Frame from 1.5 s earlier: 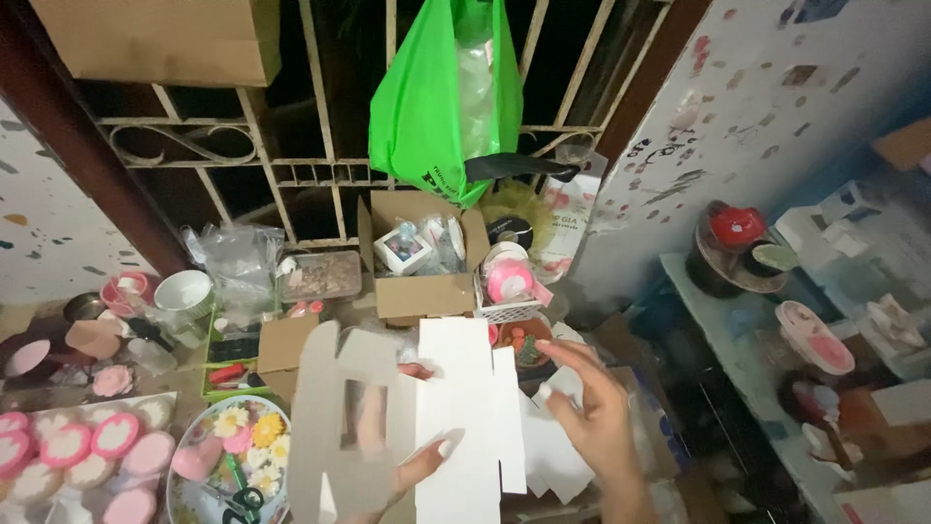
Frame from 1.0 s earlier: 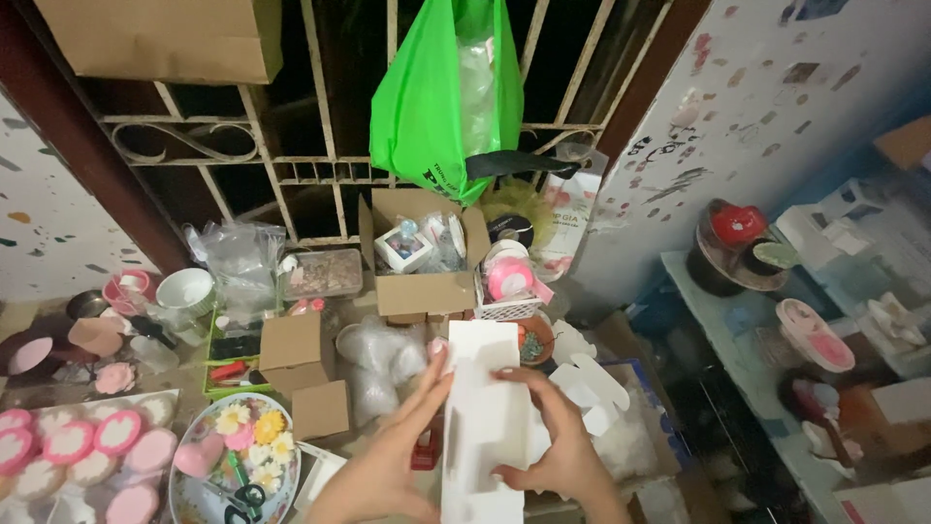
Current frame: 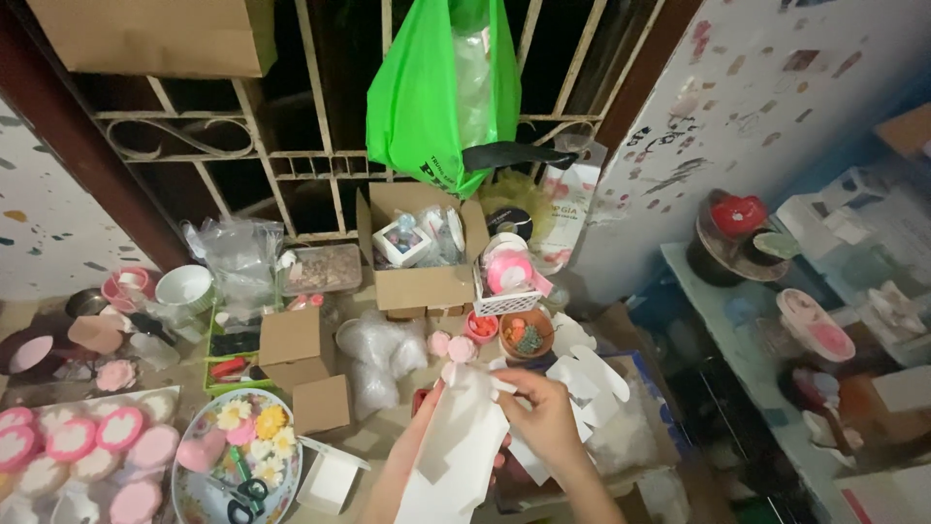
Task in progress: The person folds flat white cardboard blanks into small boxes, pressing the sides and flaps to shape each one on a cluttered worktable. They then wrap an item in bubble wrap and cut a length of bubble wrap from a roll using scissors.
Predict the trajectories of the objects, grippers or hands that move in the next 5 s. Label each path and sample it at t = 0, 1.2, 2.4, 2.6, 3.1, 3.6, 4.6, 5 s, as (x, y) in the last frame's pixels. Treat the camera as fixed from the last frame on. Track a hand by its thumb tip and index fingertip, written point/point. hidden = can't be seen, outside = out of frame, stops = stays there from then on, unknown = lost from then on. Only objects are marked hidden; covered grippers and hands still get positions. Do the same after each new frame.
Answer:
white cardboard window box: (457, 444) (451, 439) (477, 413) (476, 401) (468, 441) (380, 368) (363, 375) (363, 375)
white cardboard window box: (582, 396) (582, 396) (582, 396) (582, 396) (582, 396) (582, 396) (562, 412) (552, 416)
left hand: (434, 394)/(480, 401) (431, 375)/(485, 385) (441, 393)/(479, 394) (439, 388)/(461, 384) (439, 436)/(465, 440) (360, 464)/(397, 461) (425, 445)/(437, 446) (450, 449)/(462, 453)
right hand: (497, 394)/(490, 376) (510, 473)/(505, 456) (477, 454)/(480, 440) (466, 455)/(471, 440) (449, 490)/(450, 460) (380, 397)/(381, 375) (604, 392)/(597, 385) (590, 391)/(581, 393)

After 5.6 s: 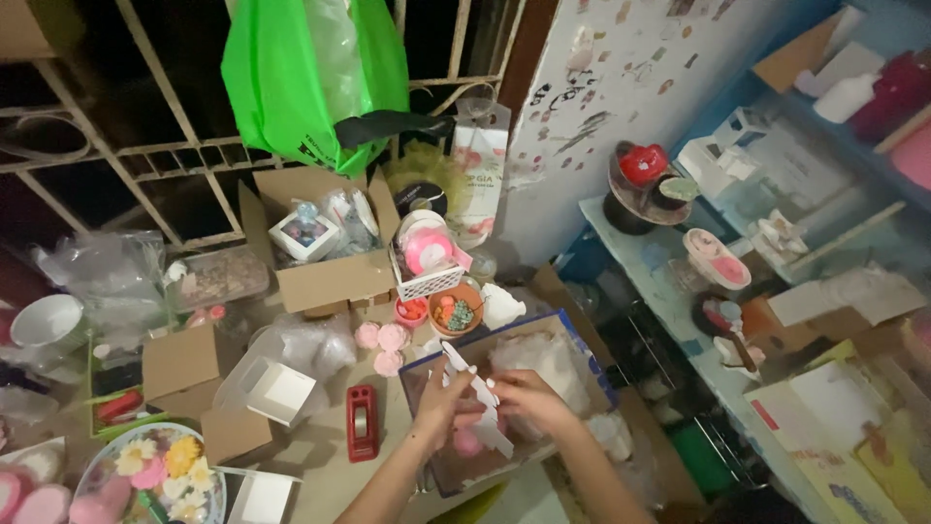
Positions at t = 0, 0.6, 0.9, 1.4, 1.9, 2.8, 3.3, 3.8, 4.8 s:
white cardboard window box: (465, 393) (464, 390) (470, 400) (432, 344) (386, 352) (336, 344) (357, 416) (384, 419) (359, 445)
white cardboard window box: (484, 408) (511, 372) (567, 334) (593, 314) (532, 379) (509, 372) stops
left hand: (470, 373)/(449, 357) (457, 382)/(454, 370) (450, 390)/(442, 387) (359, 356)/(355, 362) (257, 359)/(268, 355) (375, 387)/(354, 354) (342, 430)/(381, 401) (369, 413)/(380, 380) (315, 448)/(321, 433)
right hand: (491, 383)/(483, 383) (532, 362)/(532, 345) (655, 326)/(654, 328) (701, 325)/(695, 324) (588, 353)/(616, 348) (417, 392)/(420, 374) (412, 386)/(412, 337) (408, 394)/(399, 353) (442, 434)/(424, 387)

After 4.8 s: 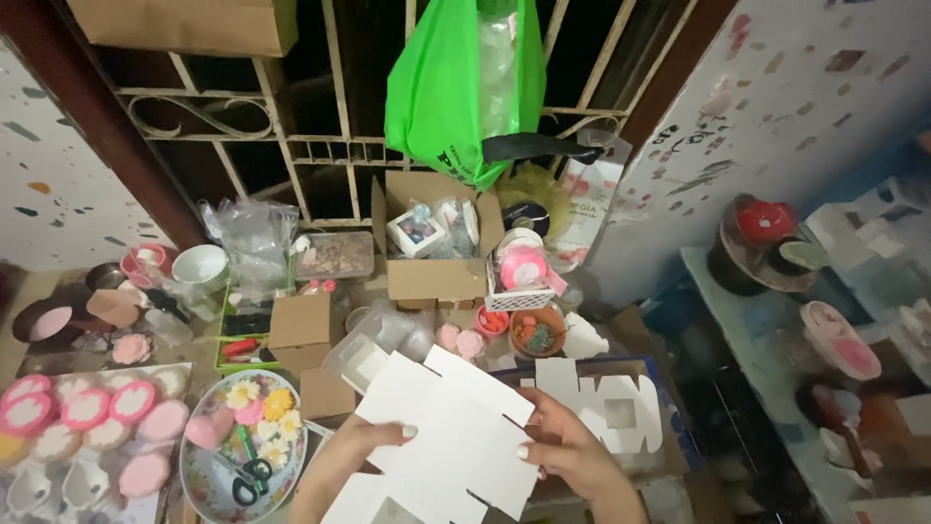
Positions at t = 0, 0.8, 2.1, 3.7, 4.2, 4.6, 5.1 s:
white cardboard window box: (441, 441) (417, 464) (485, 413) (421, 460) (399, 493) (443, 432) (465, 419)
left hand: (404, 432)/(405, 420) (423, 428)/(423, 429) (464, 487)/(455, 361) unknown
right hand: (524, 454)/(509, 403) (496, 441)/(501, 428) (522, 406)/(518, 380) (506, 428)/(501, 423) (466, 507)/(456, 459) (492, 411)/(494, 388) (502, 387)/(502, 377)

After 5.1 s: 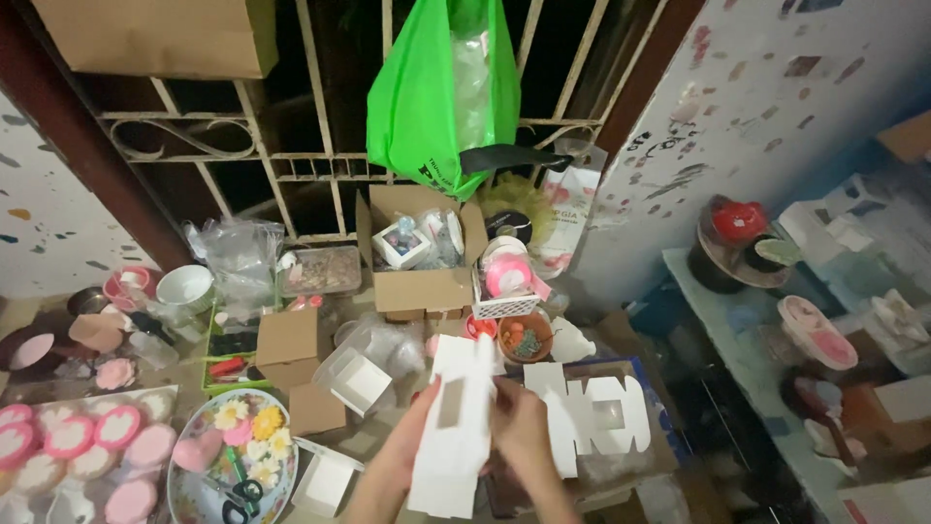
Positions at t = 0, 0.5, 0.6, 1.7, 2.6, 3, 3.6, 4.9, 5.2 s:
white cardboard window box: (455, 425) (410, 439) (419, 440) (446, 443) (453, 436) (464, 421) (476, 418) (487, 424) (459, 438)
left hand: (438, 381)/(481, 393) (460, 391)/(475, 396) (446, 384)/(479, 387) (438, 389)/(487, 403) (438, 381)/(486, 394) (444, 380)/(486, 376) (453, 384)/(495, 387) (450, 405)/(478, 409) (433, 435)/(457, 447)
right hand: (490, 392)/(490, 382) (485, 404)/(476, 391) (481, 405)/(477, 399) (501, 401)/(486, 406) (507, 455)/(505, 427) (464, 484)/(470, 456) (453, 497)/(443, 466) (464, 474)/(454, 457) (435, 483)/(431, 473)

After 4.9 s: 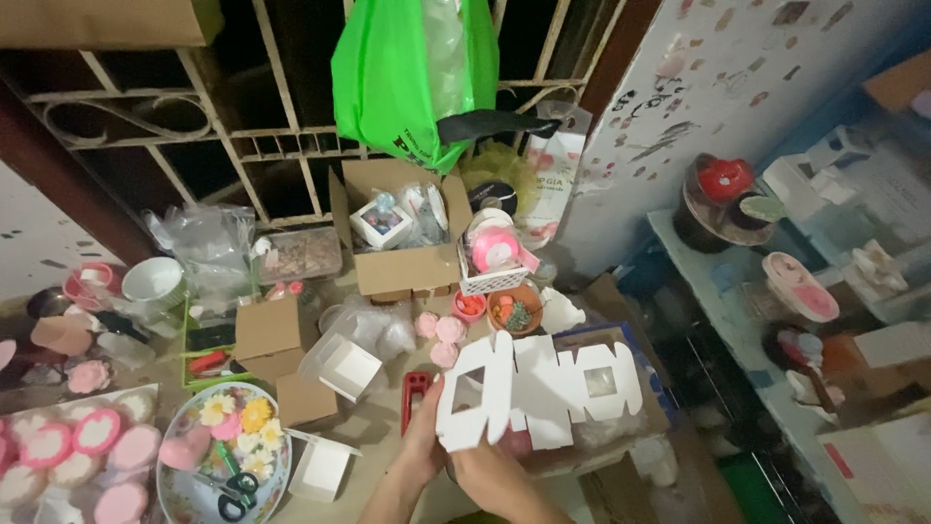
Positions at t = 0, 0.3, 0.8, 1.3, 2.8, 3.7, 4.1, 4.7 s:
white cardboard window box: (476, 396) (448, 412) (483, 414) (677, 484) hidden hidden (530, 415) (530, 415)
white cardboard window box: (572, 387) (572, 387) (572, 387) (561, 387) (443, 370) (468, 421) (448, 403) (453, 404)
left hand: (437, 381)/(466, 382) (422, 411)/(447, 420) (435, 400)/(473, 420) (508, 390)/(502, 390) (414, 377)/(413, 358) (467, 425)/(453, 338) (456, 412)/(428, 345) (461, 418)/(426, 347)
right hand: (456, 447)/(445, 432) (427, 460)/(422, 450) (472, 451)/(466, 440) (621, 499)/(629, 494) (488, 379)/(494, 358) (468, 381)/(479, 329) (512, 443)/(525, 317) (508, 463)/(514, 315)

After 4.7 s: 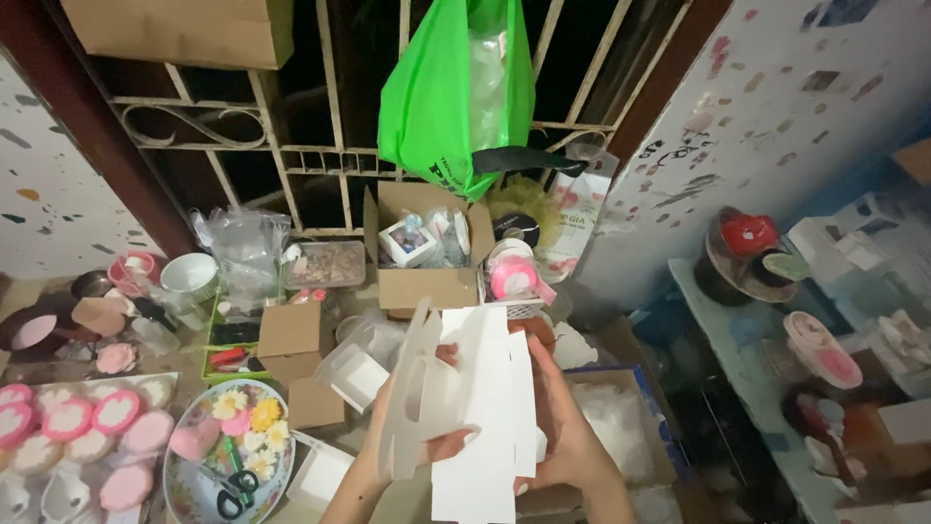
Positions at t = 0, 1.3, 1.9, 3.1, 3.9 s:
white cardboard window box: (468, 410) (456, 451) (451, 468) (472, 418) (476, 447)
left hand: (470, 434)/(444, 360) (448, 414)/(476, 404) (446, 415)/(462, 422) (439, 388)/(479, 390) (443, 434)/(466, 442)
right hand: (512, 483)/(531, 340) (499, 408)/(495, 386) (476, 435)/(470, 414) (479, 447)/(487, 437) (441, 490)/(443, 460)

